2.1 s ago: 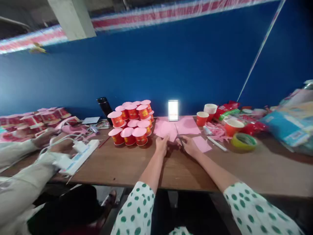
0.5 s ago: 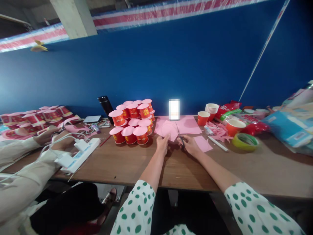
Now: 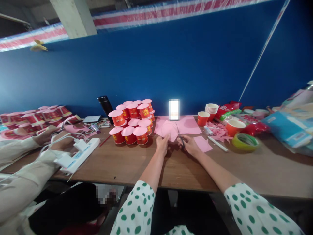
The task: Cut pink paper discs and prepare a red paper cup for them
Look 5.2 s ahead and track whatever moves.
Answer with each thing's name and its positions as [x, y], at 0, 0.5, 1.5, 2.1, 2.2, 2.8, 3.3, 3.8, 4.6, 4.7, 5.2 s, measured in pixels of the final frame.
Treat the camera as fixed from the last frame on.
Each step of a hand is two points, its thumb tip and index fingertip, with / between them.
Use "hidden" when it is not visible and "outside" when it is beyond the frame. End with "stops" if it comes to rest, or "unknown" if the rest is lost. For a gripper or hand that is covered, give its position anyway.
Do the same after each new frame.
black-handled scissors: [179, 135] [180, 135] [180, 135] [180, 135] [180, 135] [180, 135] [180, 135] [179, 136] [185, 134] [186, 132] [187, 126]
pink paper piece with traced circle: [169, 132] [169, 132] [170, 132] [170, 132] [169, 132] [169, 132] [169, 132] [169, 132] [168, 129] [167, 127] [170, 125]
left hand: [170, 133]/[169, 134] [170, 133]/[169, 133] [170, 134]/[169, 133] [170, 134]/[169, 133] [170, 133]/[168, 132] [169, 133]/[167, 132] [169, 133]/[167, 132] [169, 133]/[167, 133] [169, 129]/[167, 131] [169, 128]/[166, 129] [169, 126]/[167, 127]
right hand: [177, 139]/[177, 138] [178, 139]/[177, 138] [178, 139]/[177, 138] [178, 139]/[177, 138] [178, 138]/[177, 138] [178, 139]/[177, 139] [178, 139]/[176, 139] [177, 139]/[176, 140] [181, 134]/[180, 135] [183, 131]/[182, 133] [181, 127]/[184, 124]

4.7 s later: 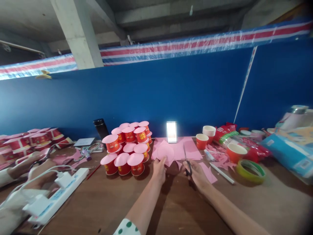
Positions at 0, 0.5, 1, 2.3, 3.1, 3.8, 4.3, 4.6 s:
black-handled scissors: [187, 162] [186, 153] [186, 154] [189, 152] [177, 160] [193, 151] [179, 156] [176, 157]
pink paper piece with traced circle: [166, 154] [169, 151] [174, 154] [161, 147] [156, 150] [163, 153] stops
left hand: [167, 155]/[164, 156] [168, 153]/[166, 153] [175, 156]/[174, 155] [164, 148]/[161, 146] [160, 151]/[157, 149] [166, 153]/[163, 151] [166, 152]/[165, 151] [166, 153]/[166, 153]
right hand: [183, 161]/[182, 162] [181, 154]/[183, 150] [180, 157]/[183, 152] [186, 155]/[187, 150] [184, 167]/[180, 161] [197, 156]/[193, 149] [176, 159]/[175, 157] [174, 162]/[172, 161]

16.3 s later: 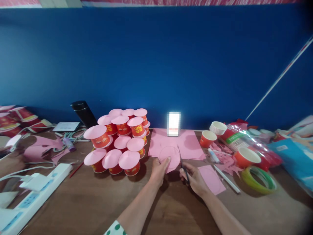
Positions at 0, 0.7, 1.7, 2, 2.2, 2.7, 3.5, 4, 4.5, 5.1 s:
left hand: [170, 156]/[169, 156] [169, 156]/[169, 156] [169, 156]/[169, 155] [170, 156]/[169, 156] [169, 156]/[169, 156] [169, 156]/[169, 156] [169, 156]/[169, 156] [168, 154]/[168, 155] [181, 165]/[179, 161] [174, 159]/[174, 162]

